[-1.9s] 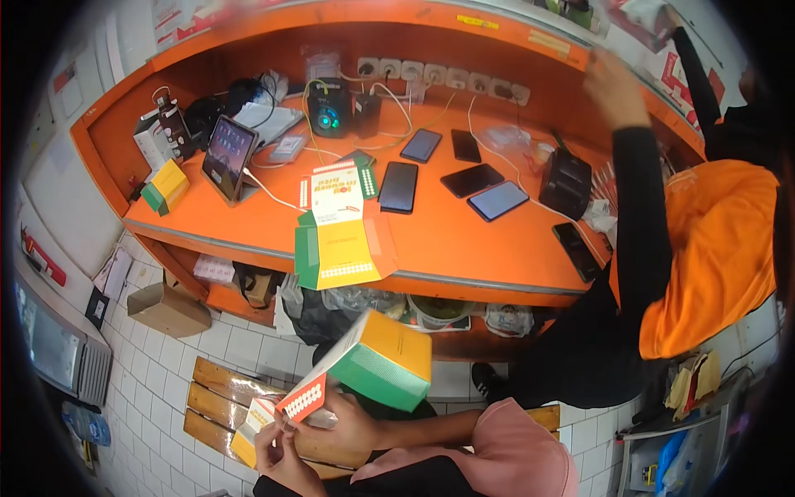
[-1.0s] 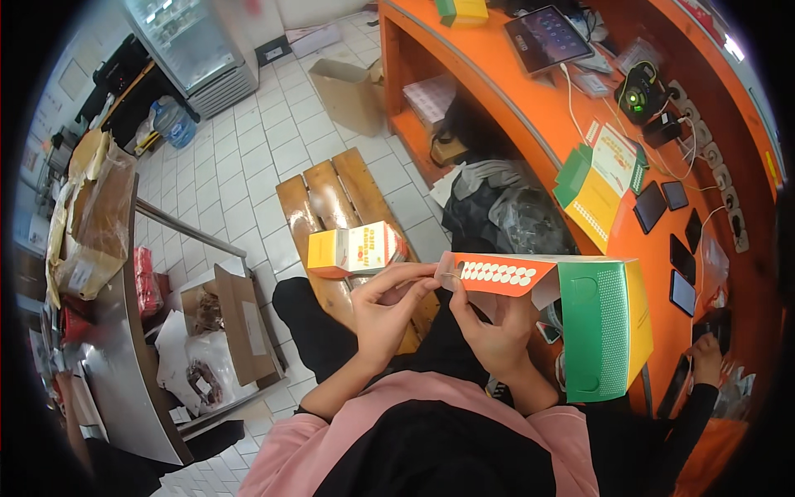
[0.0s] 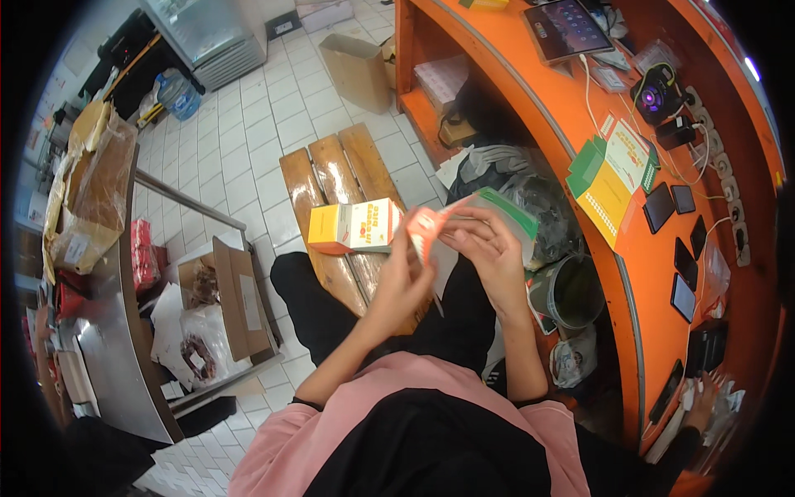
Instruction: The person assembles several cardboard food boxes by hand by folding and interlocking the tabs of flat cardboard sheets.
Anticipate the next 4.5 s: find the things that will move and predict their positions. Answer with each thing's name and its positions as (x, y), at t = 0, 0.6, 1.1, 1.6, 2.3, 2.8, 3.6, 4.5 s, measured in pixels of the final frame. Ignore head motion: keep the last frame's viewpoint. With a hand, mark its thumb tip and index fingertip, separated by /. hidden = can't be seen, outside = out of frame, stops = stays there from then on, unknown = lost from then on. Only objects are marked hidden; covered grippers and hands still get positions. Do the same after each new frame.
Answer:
printed cardboard food box: (472, 221) (468, 231) (471, 265) (477, 307) (486, 307) (441, 272) (415, 302) (363, 272)
left hand: (435, 263)/(412, 216) (410, 235)/(413, 216) (402, 293)/(402, 266) (421, 312)/(420, 297) (430, 305)/(428, 297) (434, 280)/(429, 244) (392, 255)/(388, 246) (304, 316)/(335, 280)
right hand: (457, 234)/(459, 213) (435, 278)/(422, 250) (430, 292)/(425, 282) (434, 309)/(434, 303) (444, 307)/(447, 301) (446, 278)/(455, 267) (443, 275)/(441, 263) (413, 268)/(401, 259)

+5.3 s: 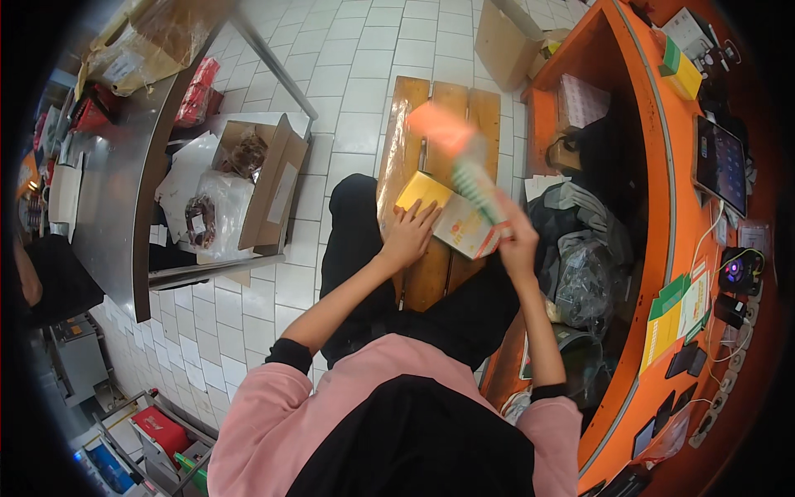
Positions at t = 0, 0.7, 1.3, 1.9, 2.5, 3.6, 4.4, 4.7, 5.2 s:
printed cardboard food box: (466, 168) (452, 223) (447, 227) (444, 199) (443, 172) stops
printed cardboard food box sheet: (674, 314) (674, 314) (674, 314) (674, 314) (679, 304) (688, 319) (492, 183) (473, 203) (454, 203)
stack of folded food boxes: (447, 215) (447, 231) (443, 233) (441, 206) (441, 181) stops
left hand: (430, 230)/(437, 209) (431, 206)/(412, 184) (426, 227)/(436, 204) (423, 224)/(442, 193) (419, 186)/(435, 158) (433, 215)/(447, 186) (447, 196)/(455, 157) (426, 238)/(432, 208) (409, 187)/(409, 163)
right hand: (500, 226)/(498, 201) (494, 251)/(473, 236) (485, 250)/(476, 222) (486, 235)/(478, 201) (641, 319)/(674, 307) (700, 357)/(697, 353) (479, 336)/(490, 296) (539, 239)/(541, 216) (493, 269)/(492, 258)

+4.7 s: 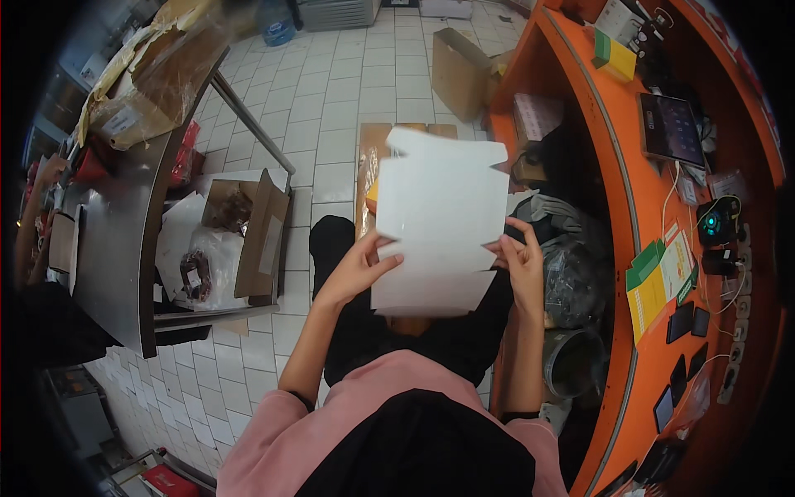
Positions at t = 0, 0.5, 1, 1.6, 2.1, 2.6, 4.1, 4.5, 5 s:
printed cardboard food box sheet: (439, 224) (422, 226) (458, 223) (518, 241) (510, 298) (511, 315) (505, 282) (482, 301) (508, 258)
left hand: (399, 257)/(401, 231) (376, 214)/(375, 195) (415, 275)/(443, 254) (432, 265)/(431, 254) (441, 268)/(444, 257) (452, 277)/(454, 265) (422, 271)/(436, 235) (421, 276)/(424, 242) (439, 276)/(428, 253)
right hand: (500, 240)/(501, 221) (466, 277)/(465, 269) (474, 253)/(483, 237) (462, 261)/(471, 253) (458, 277)/(457, 266) (464, 277)/(465, 263) (461, 293)/(472, 272) (443, 290)/(461, 267) (447, 288)/(453, 270)

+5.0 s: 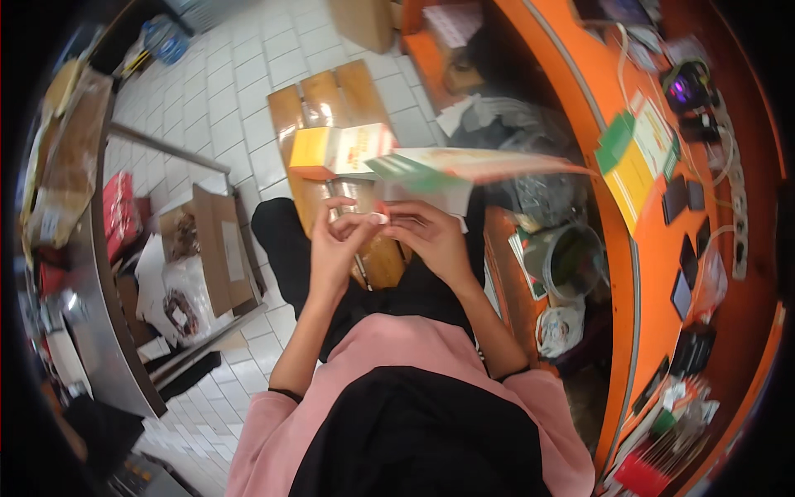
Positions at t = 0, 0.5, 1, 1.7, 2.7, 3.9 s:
printed cardboard food box sheet: (453, 174) (495, 213) (506, 212) (482, 250) (388, 149) (341, 233)
left hand: (375, 222)/(358, 202) (396, 223)/(371, 215) (399, 224)/(393, 214) (390, 236)/(390, 219) (341, 207)/(343, 193) (379, 224)/(370, 211)
right hand: (389, 231)/(390, 210) (410, 233)/(417, 209) (414, 227)/(422, 200) (405, 227)/(409, 207) (451, 200)/(444, 189) (402, 211)/(406, 208)

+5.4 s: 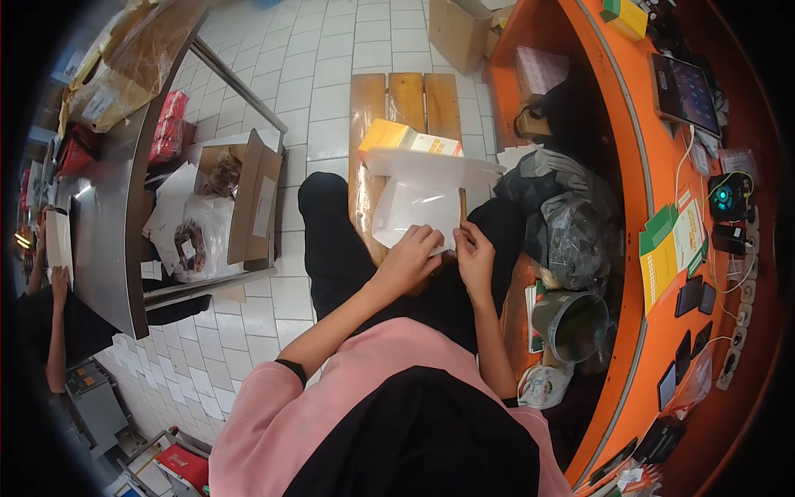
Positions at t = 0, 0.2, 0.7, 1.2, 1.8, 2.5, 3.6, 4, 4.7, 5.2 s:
printed cardboard food box sheet: (422, 193) (411, 210) (412, 225) (402, 221) (400, 215) (396, 209) (437, 204) (491, 206) (537, 266) (548, 275)
left hand: (439, 258)/(439, 244) (430, 254)/(425, 246) (424, 259)/(418, 255) (422, 257)/(421, 253) (422, 256)/(423, 253) (426, 231)/(432, 225) (433, 257)/(448, 236) (445, 251)/(446, 224) (441, 242)/(439, 220) (437, 250)/(438, 227)
right hand: (455, 232)/(456, 223) (440, 242)/(442, 231) (432, 255)/(437, 245) (428, 256)/(434, 248) (430, 255)/(437, 247) (435, 248)/(446, 235) (490, 231)/(488, 222) (472, 226)/(475, 213) (458, 240)/(477, 229) (454, 247)/(472, 233)

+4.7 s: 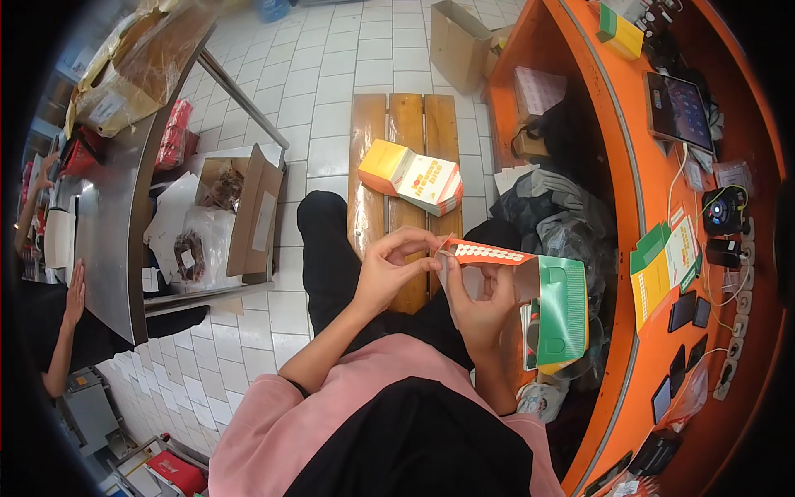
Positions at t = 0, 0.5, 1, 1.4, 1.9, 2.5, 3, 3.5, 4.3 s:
printed cardboard food box sheet: (528, 286) (538, 295) (530, 245) (480, 201) (434, 204) (457, 251) (474, 239) (495, 254) (495, 267)
left hand: (435, 263)/(434, 241) (432, 270)/(433, 248) (433, 263)/(436, 248) (430, 249)/(446, 244) (356, 199)/(379, 188) (443, 239)/(460, 217) (444, 242)/(448, 228) (466, 269)/(471, 256) (466, 276)/(474, 262)
right hand: (452, 261)/(470, 251) (447, 268)/(465, 255) (447, 274)/(459, 254) (440, 269)/(442, 237) (486, 273)/(475, 263) (501, 226)/(501, 225) (494, 236)/(499, 228) (484, 266)/(496, 265) (482, 273)/(498, 253)

